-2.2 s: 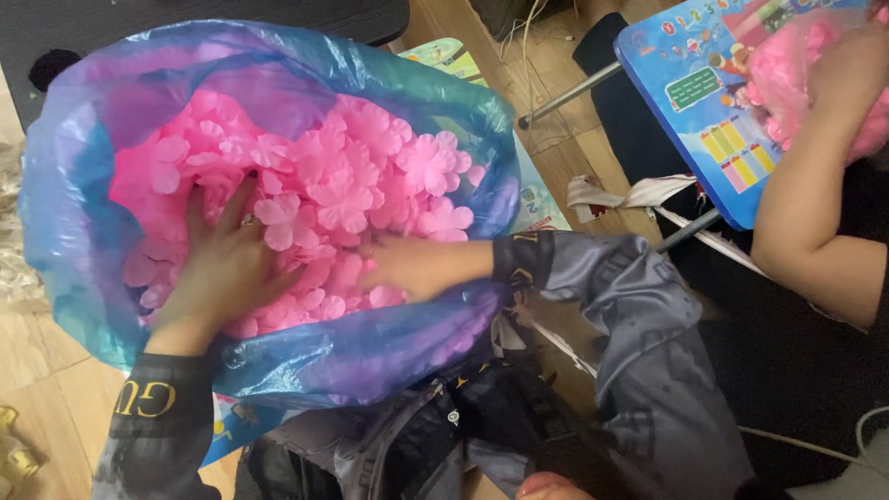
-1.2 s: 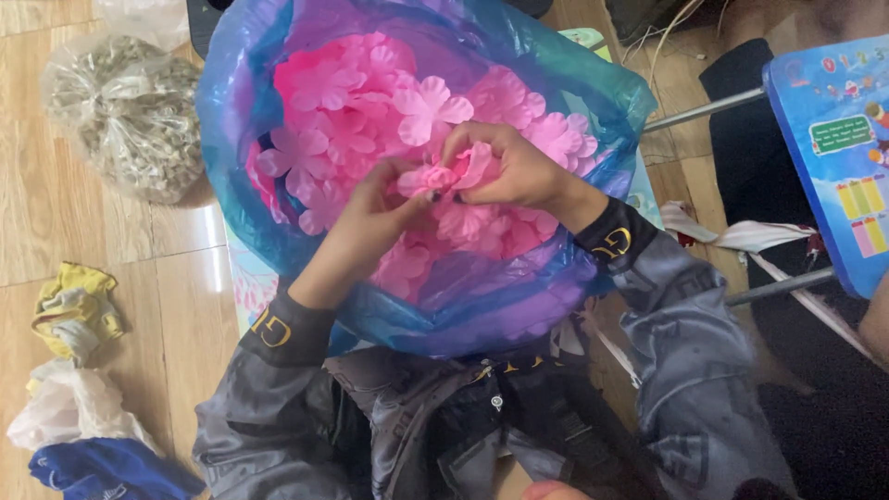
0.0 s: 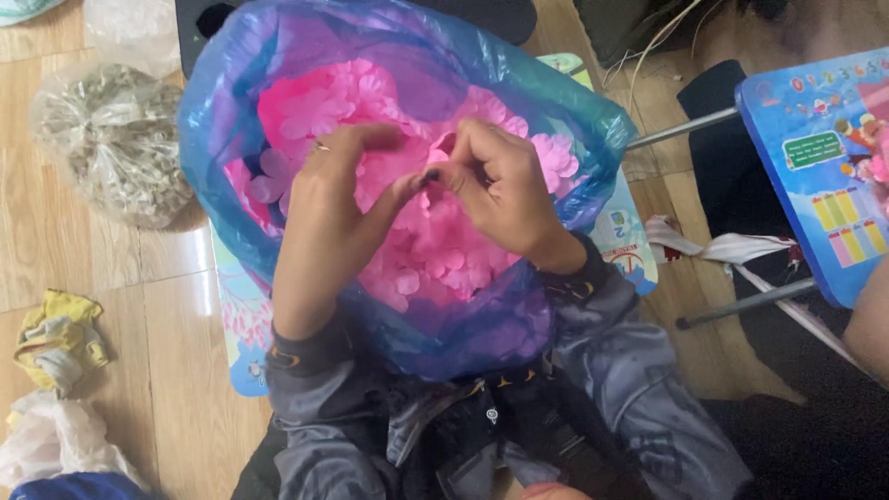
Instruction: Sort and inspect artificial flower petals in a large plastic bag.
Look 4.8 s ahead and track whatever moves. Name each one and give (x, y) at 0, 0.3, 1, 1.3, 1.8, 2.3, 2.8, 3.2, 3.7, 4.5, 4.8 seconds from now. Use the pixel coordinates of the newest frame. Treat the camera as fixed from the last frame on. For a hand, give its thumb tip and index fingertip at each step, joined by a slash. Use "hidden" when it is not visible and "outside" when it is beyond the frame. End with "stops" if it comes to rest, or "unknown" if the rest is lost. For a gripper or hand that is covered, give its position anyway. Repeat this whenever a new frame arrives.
bunch of pink fabric petals: (435, 164) (418, 167) (403, 146) (285, 98) (386, 132) (394, 145) (405, 151) (409, 136) (391, 133) (405, 127) (396, 135)
left hand: (423, 173)/(400, 136) (445, 202)/(432, 128) (414, 167)/(414, 173) (302, 110)/(314, 88) (413, 131)/(370, 163) (395, 127)/(398, 136) (409, 117)/(391, 152) (403, 120)/(391, 152) (387, 109)/(380, 146) (401, 121)/(383, 137) (388, 113)/(379, 133)
right hand: (430, 162)/(450, 178) (420, 170)/(439, 177) (426, 169)/(441, 177) (434, 214)/(444, 195) (390, 186)/(404, 121) (457, 91)/(464, 89) (421, 132)/(432, 146) (420, 153)/(417, 123) (451, 153)/(443, 117) (434, 172)/(433, 110) (444, 104)/(460, 116)

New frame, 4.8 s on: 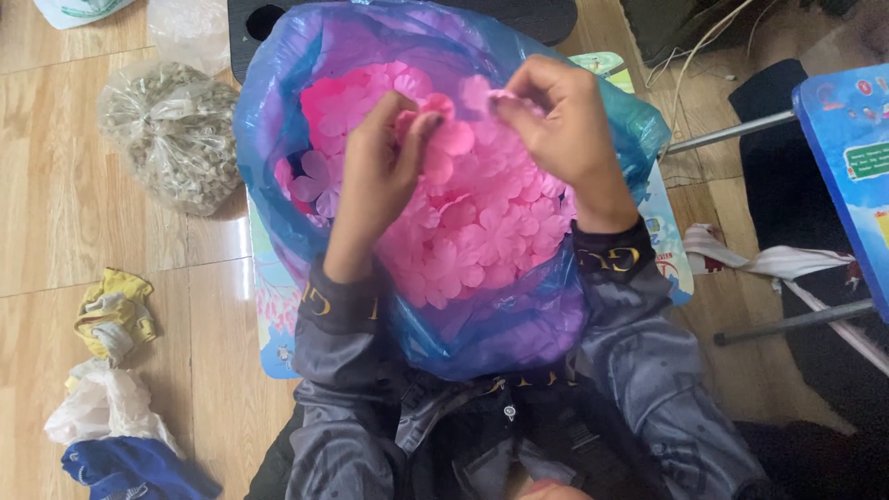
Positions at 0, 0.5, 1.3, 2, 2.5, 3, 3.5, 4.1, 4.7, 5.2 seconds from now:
bunch of pink fabric petals: (436, 136) (454, 145) (436, 139) (415, 126) (459, 137) (443, 142) (448, 131) (422, 121) (426, 144) (446, 148)
left hand: (429, 114)/(420, 133) (458, 133)/(451, 145) (417, 119)/(409, 133) (408, 110)/(397, 133) (448, 121)/(435, 145) (454, 126)/(423, 147) (463, 137)/(441, 148) (411, 113)/(396, 138) (416, 112)/(396, 139) (446, 118)/(439, 155)
right hand: (486, 106)/(501, 118) (472, 126)/(469, 128) (480, 146)/(477, 137) (491, 152)/(483, 101) (480, 107)/(475, 118) (455, 168)/(461, 137) (452, 117)/(464, 126) (479, 146)/(484, 124) (489, 138)/(506, 133) (440, 144)/(443, 141)

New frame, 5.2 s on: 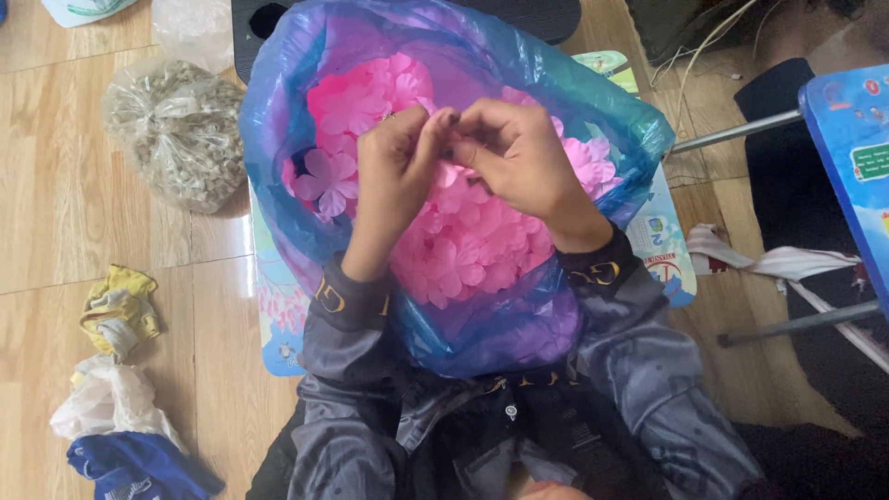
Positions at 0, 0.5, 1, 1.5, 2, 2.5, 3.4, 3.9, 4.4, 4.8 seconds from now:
bunch of pink fabric petals: (447, 146) (442, 156) (448, 144) (430, 138) (474, 137) hidden hidden hidden hidden hidden
left hand: (447, 117)/(440, 153) (438, 116)/(424, 159) (442, 119)/(443, 125) (442, 121)/(396, 156) (459, 167)/(414, 162) (474, 242)/(476, 207) (428, 264)/(442, 193) (429, 261)/(443, 197) (426, 261)/(438, 213) (417, 255)/(419, 187)
right hand: (441, 142)/(444, 139) (522, 65)/(508, 68) (447, 148)/(451, 126) (432, 143)/(450, 105) (493, 133)/(509, 148) (531, 205)/(539, 193) (504, 296)/(455, 239) (510, 297)/(476, 264) (488, 268)/(458, 259) (453, 182)/(433, 151)

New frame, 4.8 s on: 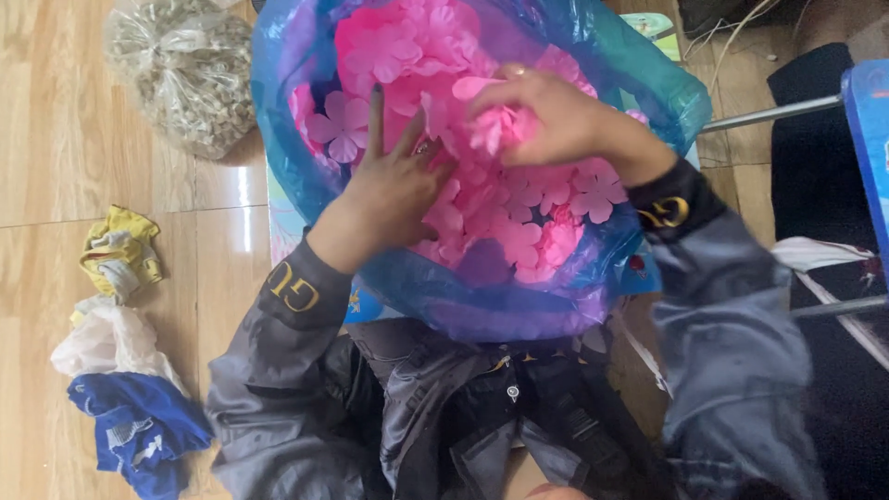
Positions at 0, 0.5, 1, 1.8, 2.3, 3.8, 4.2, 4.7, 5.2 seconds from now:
bunch of pink fabric petals: (497, 122) (480, 96) (475, 95) (500, 79) (505, 103) (510, 107) (506, 108) (494, 110) (480, 109)
left hand: (440, 231)/(449, 158) (472, 107)/(447, 98) (473, 102)/(468, 64) (446, 81)/(448, 80) (432, 86)/(443, 112) (448, 100)/(438, 118) (494, 123)/(475, 67) (488, 122)/(489, 111) (489, 112)/(455, 138)
right hand: (490, 155)/(469, 119) (488, 120)/(472, 62) (489, 99)/(478, 89) (493, 100)/(495, 117) (485, 103)/(489, 110) (490, 111)/(490, 119) (488, 117)/(490, 118) (475, 122)/(474, 118) (477, 129)/(474, 120)

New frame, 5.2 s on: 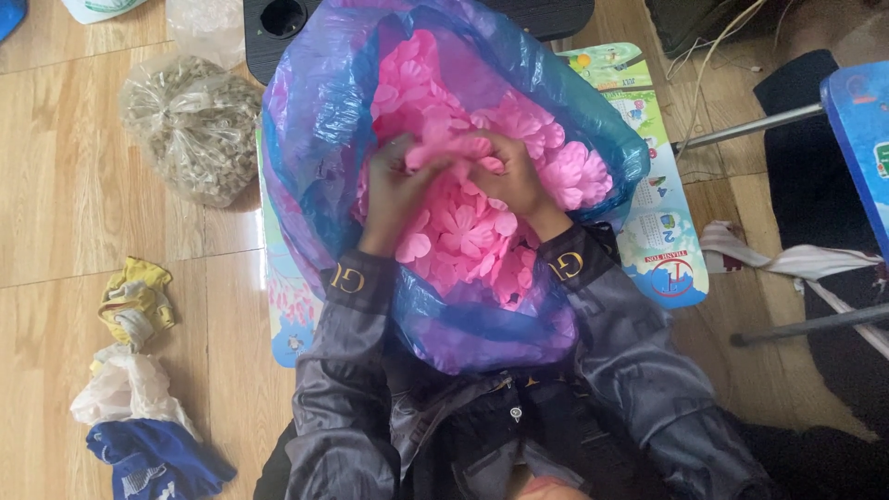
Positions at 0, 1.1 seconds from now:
bunch of pink fabric petals: (456, 147) (486, 146)
right hand: (456, 164)/(453, 156) (464, 139)/(466, 148)

